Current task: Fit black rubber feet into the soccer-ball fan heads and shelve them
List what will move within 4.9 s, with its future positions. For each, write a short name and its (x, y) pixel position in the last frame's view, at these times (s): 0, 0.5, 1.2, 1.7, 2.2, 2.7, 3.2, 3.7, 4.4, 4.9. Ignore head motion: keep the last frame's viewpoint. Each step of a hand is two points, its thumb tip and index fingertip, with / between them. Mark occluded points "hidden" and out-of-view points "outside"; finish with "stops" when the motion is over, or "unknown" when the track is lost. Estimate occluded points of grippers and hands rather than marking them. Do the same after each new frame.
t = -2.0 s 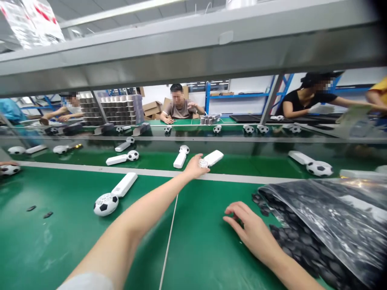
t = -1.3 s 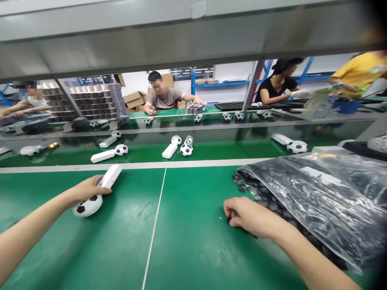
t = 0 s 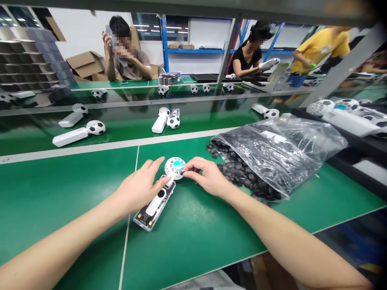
soccer-ball handheld fan with open handle: (163, 188) (162, 183) (165, 181) (162, 181) (165, 182) (150, 167) (151, 177) (149, 176) stops
black pentagonal rubber piece: (183, 173) (175, 173) (173, 173) hidden hidden hidden hidden hidden hidden hidden
black pentagonal rubber piece: hidden hidden hidden hidden hidden hidden (202, 156) (186, 166) (177, 176) (174, 174)
left hand: (170, 177)/(166, 159) (173, 182)/(172, 157) (173, 185)/(171, 160) (174, 186)/(171, 156) (173, 183)/(170, 154) (154, 169)/(169, 151) (158, 177)/(169, 156) (160, 179)/(170, 157) (175, 178)/(172, 160) (173, 176)/(170, 159)
right hand: (185, 173)/(184, 174) (176, 177)/(177, 177) (174, 174)/(173, 156) (171, 173)/(172, 158) (168, 173)/(169, 160) (215, 157)/(212, 159) (204, 156)/(201, 155) (187, 167)/(186, 167) (177, 177)/(176, 167) (173, 176)/(169, 162)

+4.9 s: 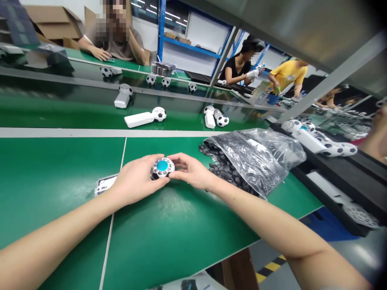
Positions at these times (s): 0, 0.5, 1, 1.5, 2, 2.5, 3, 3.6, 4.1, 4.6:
soccer-ball handheld fan with open handle: (144, 175) (143, 174) (144, 174) (145, 174) (144, 173) (141, 165) (143, 165) (143, 172) (142, 169) (141, 170)
black pentagonal rubber piece: hidden hidden hidden hidden hidden hidden (200, 148) (162, 182) (161, 177) (160, 178)
left hand: (168, 175)/(164, 156) (169, 179)/(163, 154) (168, 176)/(164, 155) (170, 176)/(165, 157) (170, 177)/(164, 156) (165, 180)/(163, 156) (168, 179)/(166, 156) (171, 185)/(161, 167) (169, 179)/(157, 168) (167, 179)/(157, 168)
right hand: (169, 176)/(165, 160) (169, 176)/(170, 177) (169, 175)/(173, 174) (169, 178)/(165, 156) (168, 174)/(164, 156) (207, 151)/(204, 149) (201, 151)/(201, 149) (161, 179)/(160, 165) (160, 180)/(159, 163) (158, 181)/(157, 166)

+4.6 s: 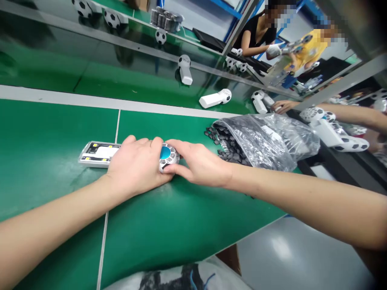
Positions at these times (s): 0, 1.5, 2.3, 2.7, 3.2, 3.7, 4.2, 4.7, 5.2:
soccer-ball handheld fan with open handle: (140, 156) (160, 152) (160, 151) (161, 153) (162, 151) (160, 155) (161, 157) (158, 157) (156, 155)
black pentagonal rubber piece: hidden (188, 162) (171, 170) (169, 172) (169, 172) (159, 176) (144, 173) (136, 170) (132, 168)
black pentagonal rubber piece: hidden hidden hidden hidden hidden hidden (207, 133) (198, 146) (179, 166)
left hand: (173, 168)/(160, 153) (171, 179)/(170, 150) (169, 176)/(174, 150) (170, 176)/(176, 154) (167, 175)/(174, 153) (161, 178)/(170, 154) (154, 185)/(168, 155) (139, 180)/(164, 156) (138, 180)/(160, 156)
right hand: (163, 171)/(161, 152) (191, 163)/(188, 162) (169, 175)/(178, 166) (168, 174)/(169, 155) (164, 180)/(169, 157) (185, 142)/(184, 141) (208, 137)/(202, 135) (201, 147)/(197, 145) (180, 169)/(179, 169)

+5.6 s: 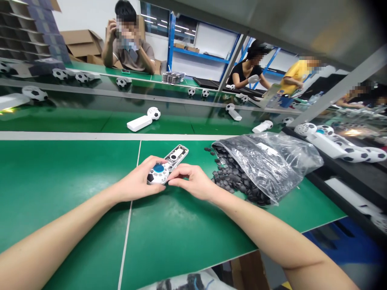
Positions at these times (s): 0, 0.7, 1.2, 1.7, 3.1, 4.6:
right hand: (169, 183)/(168, 182) (164, 180)/(168, 172) (163, 182)/(161, 162) (163, 182)/(160, 162) (164, 180)/(168, 174) (163, 183)/(164, 165)

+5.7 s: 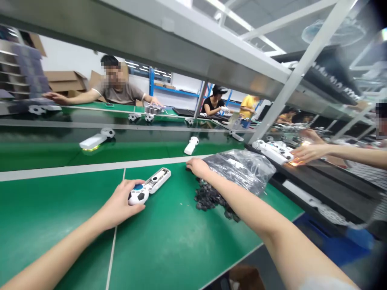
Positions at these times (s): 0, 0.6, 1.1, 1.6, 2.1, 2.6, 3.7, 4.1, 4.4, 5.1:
soccer-ball handheld fan with open handle: (147, 188) (144, 189) (148, 195) (146, 194) (146, 195) (147, 194) (147, 196) (147, 194) stops
black pentagonal rubber piece: (141, 197) (128, 196) (127, 201) hidden hidden hidden hidden hidden hidden hidden
black pentagonal rubber piece: hidden hidden (172, 175) (142, 198) (143, 197) (142, 195) (142, 196) (143, 194) stops
left hand: (142, 202)/(146, 183) (128, 204)/(138, 180) (125, 205)/(142, 182) (140, 204)/(143, 183) (139, 201)/(143, 184) (139, 200)/(144, 184) (141, 200)/(145, 184) stops
right hand: (187, 166)/(187, 167) (192, 177)/(191, 178) (175, 176)/(173, 176) (144, 200)/(143, 200) (143, 198)/(146, 198) (143, 198)/(141, 187) (143, 198)/(143, 183) (144, 195)/(142, 181) stops

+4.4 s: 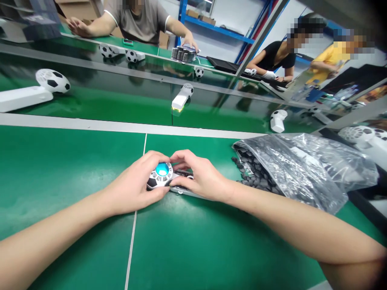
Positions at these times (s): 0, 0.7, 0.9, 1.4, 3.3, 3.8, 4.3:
soccer-ball handheld fan with open handle: (174, 179) (176, 178) (176, 185) (177, 182) (189, 103) stops
left hand: (167, 186)/(172, 165) (168, 184)/(171, 164) (164, 189)/(172, 164) (166, 183)/(169, 165) (158, 178)/(170, 168) (161, 177)/(171, 171) (163, 176)/(172, 170)
right hand: (171, 185)/(171, 163) (169, 182)/(173, 161) (168, 188)/(172, 162) (164, 189)/(168, 160) (170, 232)/(160, 221) unknown

